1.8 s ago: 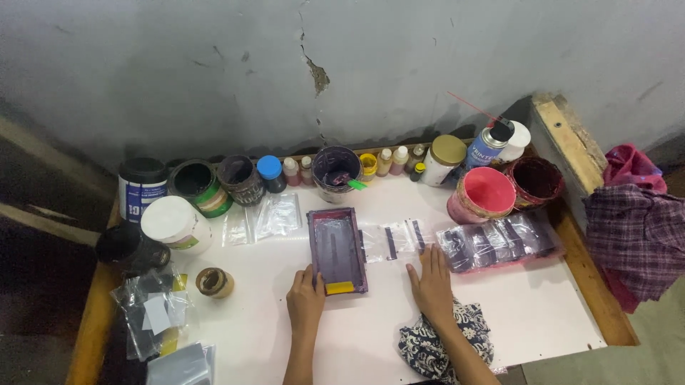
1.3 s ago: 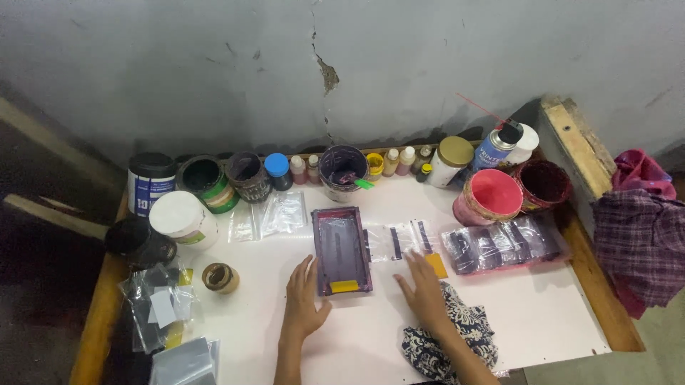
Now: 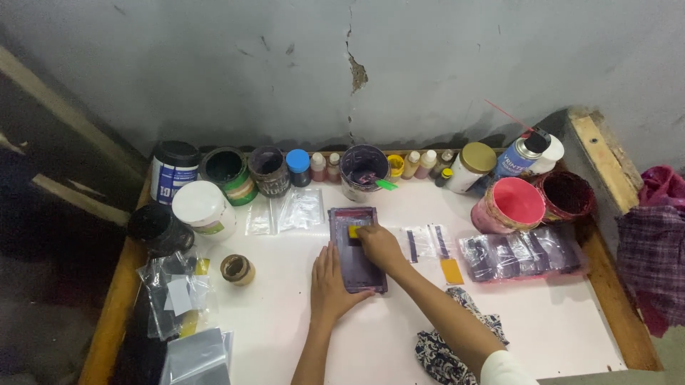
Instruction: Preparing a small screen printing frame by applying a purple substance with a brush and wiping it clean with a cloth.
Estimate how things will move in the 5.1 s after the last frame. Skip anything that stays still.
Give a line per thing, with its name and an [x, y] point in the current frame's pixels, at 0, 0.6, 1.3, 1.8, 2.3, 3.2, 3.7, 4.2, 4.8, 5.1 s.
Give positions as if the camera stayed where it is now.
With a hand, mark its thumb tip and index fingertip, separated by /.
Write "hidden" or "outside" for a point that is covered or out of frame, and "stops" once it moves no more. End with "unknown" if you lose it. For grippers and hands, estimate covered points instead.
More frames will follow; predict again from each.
yellow squeegee: [360, 231] [363, 270] [361, 275] [366, 266] [354, 237] [358, 251] [353, 242] [355, 276] [356, 223] [360, 247]
right hand: [364, 239]/[359, 236] [369, 282]/[364, 275] [361, 277]/[369, 285] [368, 269]/[373, 273] [357, 242]/[351, 235] [362, 255]/[360, 257] [359, 251]/[352, 243] [366, 288]/[357, 281] [363, 229]/[355, 224] [369, 258]/[358, 245]

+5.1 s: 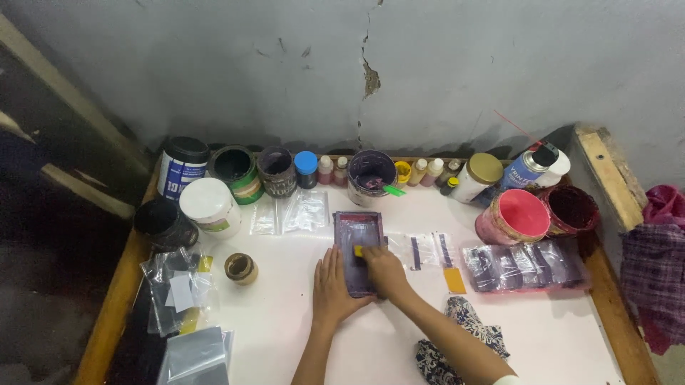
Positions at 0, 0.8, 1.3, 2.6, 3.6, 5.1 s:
yellow squeegee: [363, 251] [360, 239] [354, 272] [357, 274] [354, 229] [362, 258]
left hand: [378, 299]/[338, 250] [380, 299]/[338, 249] [375, 296]/[340, 249] [371, 301]/[339, 246] [331, 290]/[343, 231] [331, 287]/[344, 235]
right hand: [371, 263]/[361, 250] [361, 242]/[366, 248] [357, 275]/[365, 282] [358, 296]/[359, 282] [358, 232]/[349, 228] [369, 266]/[357, 259]

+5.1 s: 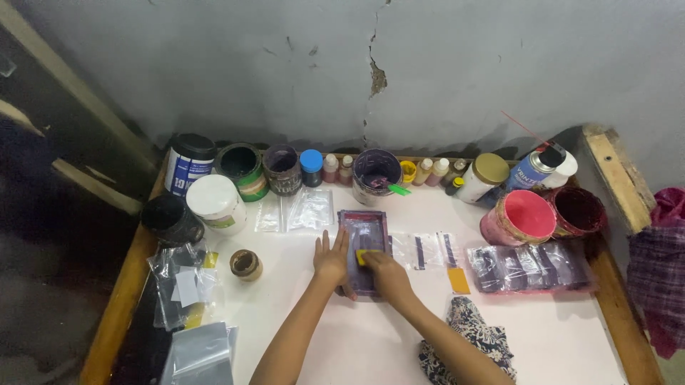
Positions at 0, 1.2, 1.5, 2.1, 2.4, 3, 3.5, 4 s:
yellow squeegee: [366, 257] [361, 246] [362, 273] [360, 221] [359, 231] [358, 281] [363, 232] [364, 266]
left hand: [335, 284]/[348, 233] [335, 283]/[349, 233] [351, 301]/[347, 231] [338, 286]/[348, 231] [341, 291]/[347, 232] [349, 297]/[346, 231] [335, 282]/[350, 231] [337, 283]/[347, 232]
right hand: [372, 265]/[361, 257] [367, 253]/[357, 247] [357, 295]/[358, 276] [362, 223]/[356, 222] [363, 233]/[356, 231] [356, 295]/[359, 286] [368, 238]/[362, 235] [369, 271]/[360, 264]

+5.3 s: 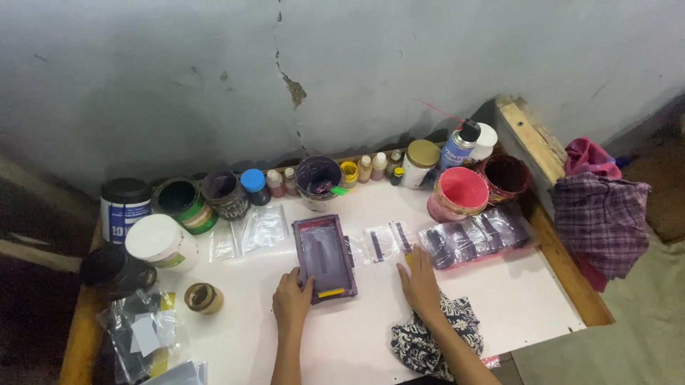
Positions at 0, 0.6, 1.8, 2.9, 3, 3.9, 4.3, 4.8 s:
purple screen printing frame: [324, 259] [320, 256] [224, 313] [233, 302] stops
clear plastic strip with purple stripes: [367, 246] [367, 246] [367, 246] [362, 249] [361, 249] [358, 238] [422, 233] [483, 238]
left hand: [310, 278]/[298, 269] [302, 277]/[297, 271] [227, 345]/[209, 342] [309, 257]/[309, 255] [308, 257]/[310, 257] [310, 252]/[310, 249] [370, 239]/[362, 222] [435, 246]/[425, 232]
right hand: [400, 265]/[417, 247] [398, 265]/[417, 247] [271, 334]/[268, 304] [414, 226]/[412, 225] [412, 223]/[409, 218] [414, 227]/[410, 222] [488, 223]/[491, 208] [546, 225]/[549, 211]

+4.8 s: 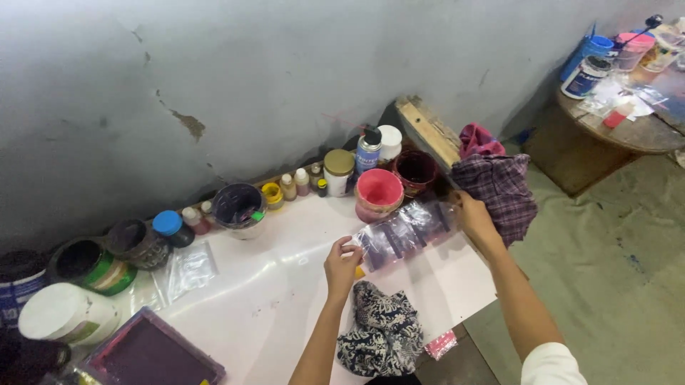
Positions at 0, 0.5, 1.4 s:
left hand: [360, 251]/[350, 239] [357, 251]/[348, 240] [387, 248]/[379, 252]
right hand: [455, 208]/[455, 194] [445, 195]/[445, 184] [424, 224]/[417, 218]

